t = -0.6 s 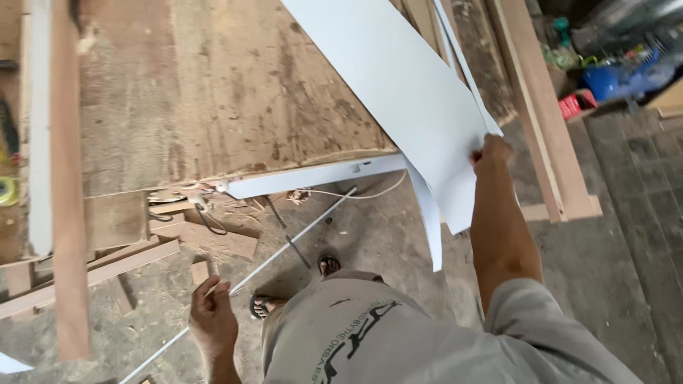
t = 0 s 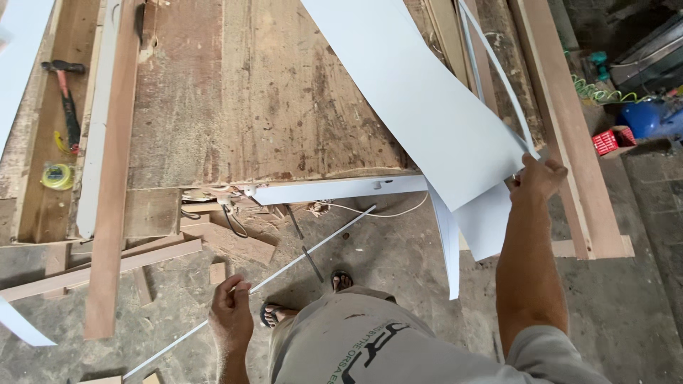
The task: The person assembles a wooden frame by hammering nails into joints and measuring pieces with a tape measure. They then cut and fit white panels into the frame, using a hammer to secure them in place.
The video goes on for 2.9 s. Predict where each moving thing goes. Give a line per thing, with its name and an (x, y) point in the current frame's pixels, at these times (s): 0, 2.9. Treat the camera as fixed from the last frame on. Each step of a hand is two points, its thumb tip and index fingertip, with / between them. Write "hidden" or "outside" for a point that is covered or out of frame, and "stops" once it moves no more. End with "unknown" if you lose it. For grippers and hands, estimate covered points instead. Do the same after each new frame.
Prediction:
wide white laminate panel: (411, 96) (153, 267)
thin white edging strip: (504, 77) (411, 108)
right hand: (524, 165)/(544, 165) (208, 205)/(214, 205)

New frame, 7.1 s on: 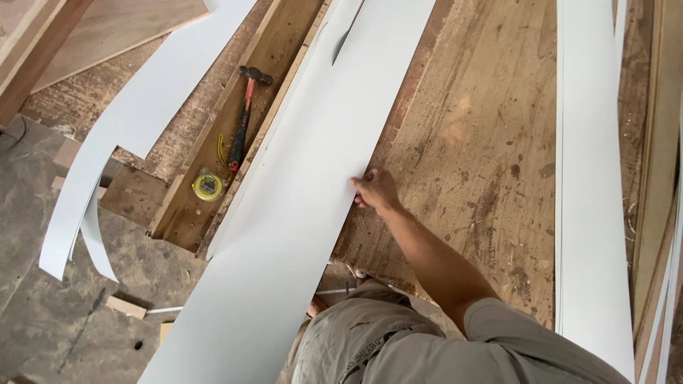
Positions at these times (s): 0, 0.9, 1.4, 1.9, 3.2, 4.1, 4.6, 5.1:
wide white laminate panel: (301, 192) (343, 110) (358, 93) (369, 68) (397, 27) (412, 36) stops
narrow white laminate strip: hidden hidden hidden hidden (350, 7) (347, 19) (404, 24) (458, 29)
right hand: (355, 185)/(365, 188) (346, 206)/(346, 210) (340, 225)/(345, 234) (365, 167)/(364, 174) (397, 86)/(396, 91) outside unknown

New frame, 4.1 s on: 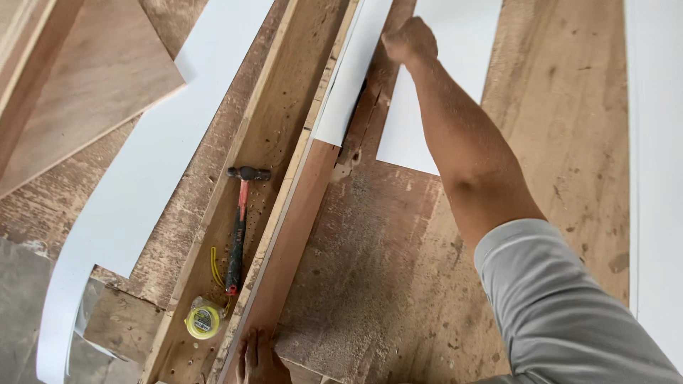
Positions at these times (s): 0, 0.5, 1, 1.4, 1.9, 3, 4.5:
narrow white laminate strip: (353, 69) (424, 69) (492, 68) (533, 187) (506, 215) stops
long tapered white laminate panel: (657, 160) (657, 160) (657, 160) (657, 160) outside outside outside
left hand: (268, 348)/(261, 334) (268, 346)/(263, 334) (269, 338)/(265, 325) (276, 351)/(271, 335) (281, 365)/(266, 348) outside outside

